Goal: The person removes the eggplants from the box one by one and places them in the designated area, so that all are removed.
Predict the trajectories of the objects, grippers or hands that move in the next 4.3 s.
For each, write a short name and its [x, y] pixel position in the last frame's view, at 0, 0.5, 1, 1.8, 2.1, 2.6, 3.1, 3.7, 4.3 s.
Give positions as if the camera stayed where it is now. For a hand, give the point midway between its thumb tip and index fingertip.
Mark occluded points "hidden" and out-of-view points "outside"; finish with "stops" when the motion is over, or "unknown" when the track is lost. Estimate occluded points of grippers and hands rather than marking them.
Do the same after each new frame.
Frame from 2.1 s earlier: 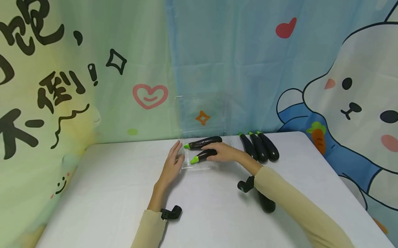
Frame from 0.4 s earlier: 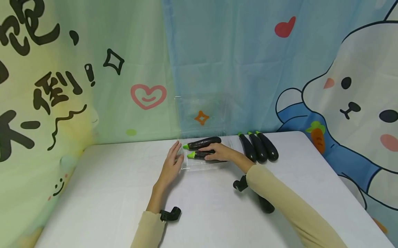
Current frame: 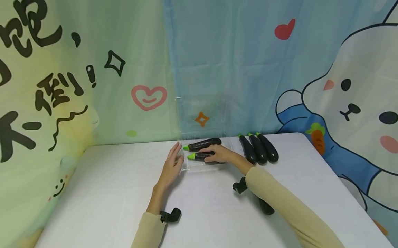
dark purple eggplant with green stem: [205, 156] [205, 153] [214, 153] [223, 179] [233, 178] [243, 175] [250, 171] [259, 170] [273, 173]
right hand: [206, 155] [206, 153] [216, 153] [223, 176] [232, 176] [242, 173] [250, 168] [259, 165] [272, 169]

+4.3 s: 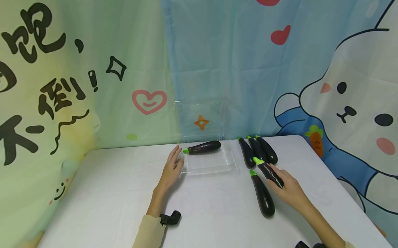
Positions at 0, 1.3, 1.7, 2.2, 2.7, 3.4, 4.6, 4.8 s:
dark purple eggplant with green stem: [272, 174] [276, 181] [277, 183] [276, 184] [276, 186] [275, 187] [275, 198] [275, 198]
right hand: [271, 170] [279, 180] [279, 180] [276, 181] [277, 180] [277, 181] [274, 174] [269, 172]

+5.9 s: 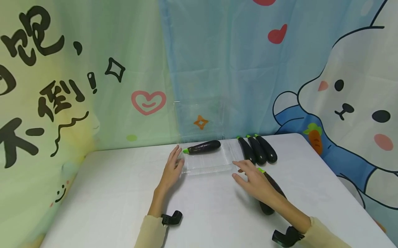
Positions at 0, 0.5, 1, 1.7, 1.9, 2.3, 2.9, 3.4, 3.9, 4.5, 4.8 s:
right hand: [237, 167] [220, 160] [208, 153] [203, 147] [202, 147] [202, 146] [201, 151] [201, 151] [204, 147] stops

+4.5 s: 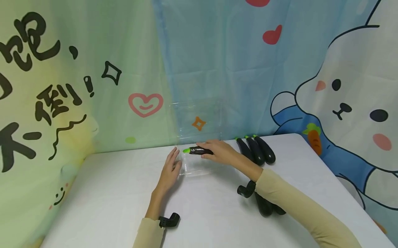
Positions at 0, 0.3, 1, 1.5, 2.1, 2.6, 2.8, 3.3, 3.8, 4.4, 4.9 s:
dark purple eggplant with green stem: [201, 151] [203, 151] [206, 152] [209, 153] [213, 155] [222, 159] [227, 161] [246, 160] [263, 162] [276, 164] [282, 172]
right hand: [203, 150] [204, 150] [207, 151] [210, 151] [214, 153] [224, 156] [229, 158] [247, 158] [263, 161] [277, 162] [283, 168]

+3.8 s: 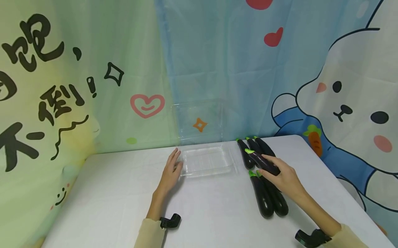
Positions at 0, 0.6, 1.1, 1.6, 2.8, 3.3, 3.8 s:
dark purple eggplant with green stem: [264, 163] [277, 166] [283, 173] [285, 178] [282, 183] stops
right hand: [264, 162] [278, 163] [284, 169] [285, 174] [283, 176] stops

